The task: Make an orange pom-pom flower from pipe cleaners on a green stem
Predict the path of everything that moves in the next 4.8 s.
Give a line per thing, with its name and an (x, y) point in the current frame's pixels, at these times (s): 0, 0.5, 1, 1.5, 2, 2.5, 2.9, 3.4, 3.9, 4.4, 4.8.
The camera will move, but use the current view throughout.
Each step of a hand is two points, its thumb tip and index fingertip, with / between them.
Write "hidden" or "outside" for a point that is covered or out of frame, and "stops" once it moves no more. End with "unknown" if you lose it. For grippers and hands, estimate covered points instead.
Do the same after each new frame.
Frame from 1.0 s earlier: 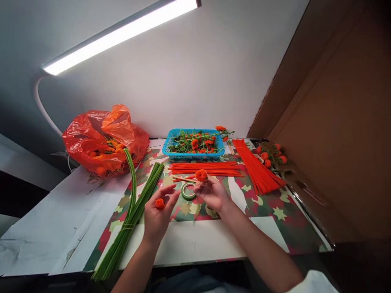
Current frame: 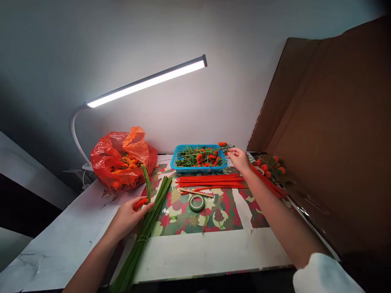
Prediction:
bunch of short orange pipe cleaner pieces: (141, 203) (159, 205) (137, 233) (136, 219) (144, 211) (149, 216) (145, 201) (150, 188) (169, 192) (175, 187) (175, 187)
large tied bundle of green pipe cleaners: (145, 232) (149, 232) (150, 236) (145, 220) (150, 213) (152, 215) (143, 205) (152, 185) (147, 192) stops
small bunch of green pipe cleaners: hidden hidden hidden (166, 199) (170, 193) (195, 171) (207, 170) (206, 183) (211, 184) (214, 188) (214, 188)
single green pipe cleaner: hidden hidden hidden hidden hidden hidden hidden hidden hidden (216, 205) (217, 216)
left hand: (153, 202)/(150, 202) (165, 205)/(166, 204) (152, 230)/(148, 224) (154, 215)/(155, 223) (160, 207)/(157, 216) (160, 214)/(153, 225) (148, 205)/(146, 208) (159, 188)/(157, 191) (164, 180)/(167, 186) (170, 175)/(175, 171) unknown
right hand: (226, 152)/(226, 151) (166, 199)/(169, 193) unknown

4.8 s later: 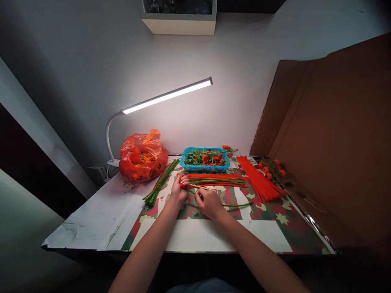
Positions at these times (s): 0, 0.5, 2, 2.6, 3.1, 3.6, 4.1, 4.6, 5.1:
bunch of short orange pipe cleaner pieces: (183, 180) (183, 181) (188, 175) (186, 173) (183, 174) (179, 176) (195, 179) (201, 182) (200, 181)
single green pipe cleaner: (219, 206) (220, 209) (219, 202) (214, 197) (207, 190) (204, 176) (209, 191) (210, 189) (209, 193)
right hand: (197, 195)/(196, 199) (197, 198)/(196, 202) (203, 189)/(202, 195) (204, 189)/(202, 194) (205, 187)/(203, 190) (221, 173)/(222, 178) (219, 175)/(217, 176) (215, 178)/(212, 178) (213, 180)/(211, 180)

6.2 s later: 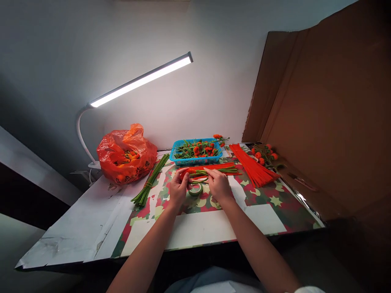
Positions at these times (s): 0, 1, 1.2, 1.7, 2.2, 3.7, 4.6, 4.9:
bunch of short orange pipe cleaner pieces: (187, 172) (191, 172) (190, 170) (195, 175) stops
single green pipe cleaner: (198, 182) (198, 185) (197, 182) (198, 190) stops
left hand: (189, 173)/(188, 170) (192, 174)/(191, 170) (189, 173)/(188, 170) (194, 178)/(194, 175) (192, 176)/(191, 175) (192, 177)/(188, 178) (191, 176)/(189, 173) (191, 175)/(190, 174)
right hand: (210, 175)/(203, 168) (205, 175)/(199, 169) (205, 174)/(203, 175) (206, 175)/(203, 177) (204, 176)/(202, 178) stops

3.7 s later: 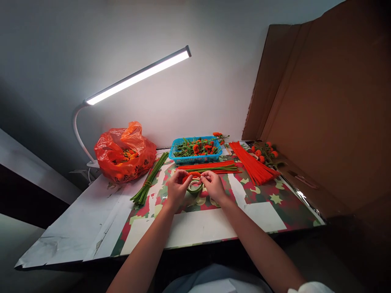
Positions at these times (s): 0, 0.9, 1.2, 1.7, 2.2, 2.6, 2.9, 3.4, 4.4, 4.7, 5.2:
left hand: (192, 176)/(188, 176) (190, 174)/(188, 172) (191, 174)/(190, 172) (193, 175)/(191, 173) (190, 173)/(189, 171) (192, 174)/(190, 173) (194, 175)/(192, 174) (195, 177)/(192, 172) (192, 174)/(194, 180) stops

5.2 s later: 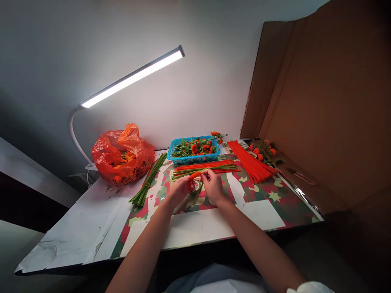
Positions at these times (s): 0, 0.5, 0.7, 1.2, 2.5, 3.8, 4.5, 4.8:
bunch of short orange pipe cleaner pieces: (194, 175) (194, 175) (193, 176) (191, 177) (190, 175) (193, 174) (197, 175) (198, 182)
left hand: (191, 177)/(193, 182) (191, 176)/(191, 181) (190, 176)/(190, 182) (189, 175)/(188, 182) (188, 174)/(186, 172) (188, 175)/(188, 172) (194, 182)/(193, 175) (193, 183)/(195, 179)
right hand: (202, 175)/(200, 177) (203, 173)/(201, 176) (203, 175)/(199, 177) (201, 177)/(198, 179) (192, 181)/(193, 183) (197, 177)/(199, 176) (202, 174)/(203, 174) (197, 176)/(199, 176)

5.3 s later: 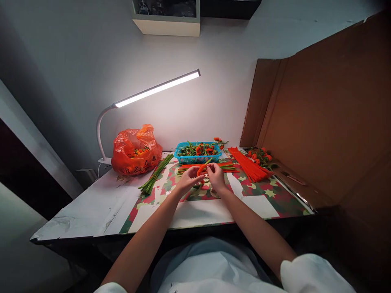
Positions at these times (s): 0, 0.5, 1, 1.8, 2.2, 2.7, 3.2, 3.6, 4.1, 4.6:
bunch of short orange pipe cleaner pieces: (202, 168) (202, 166) (199, 167) (199, 166) (199, 167) (197, 167) (197, 167) (197, 166) (188, 169) (189, 162)
single green pipe cleaner: (208, 163) (207, 163) (204, 168) (204, 166) (203, 171) (201, 172) (200, 172) (200, 172) (200, 172) (198, 178)
left hand: (205, 177)/(204, 171) (201, 171)/(201, 170) (195, 169)/(198, 165) (196, 169)/(197, 168) (196, 168)/(195, 168) (195, 168)/(192, 171) (197, 168)/(191, 170) (193, 164)/(193, 165) (189, 163)/(191, 167) (185, 161)/(187, 158)
right hand: (205, 165)/(205, 169) (212, 164)/(206, 162) (207, 167)/(204, 170) (208, 166)/(206, 169) (205, 168)/(204, 172) (202, 169)/(202, 172) (200, 168)/(201, 171) (202, 166)/(202, 169) (198, 172)/(198, 174) (197, 175)/(195, 175)

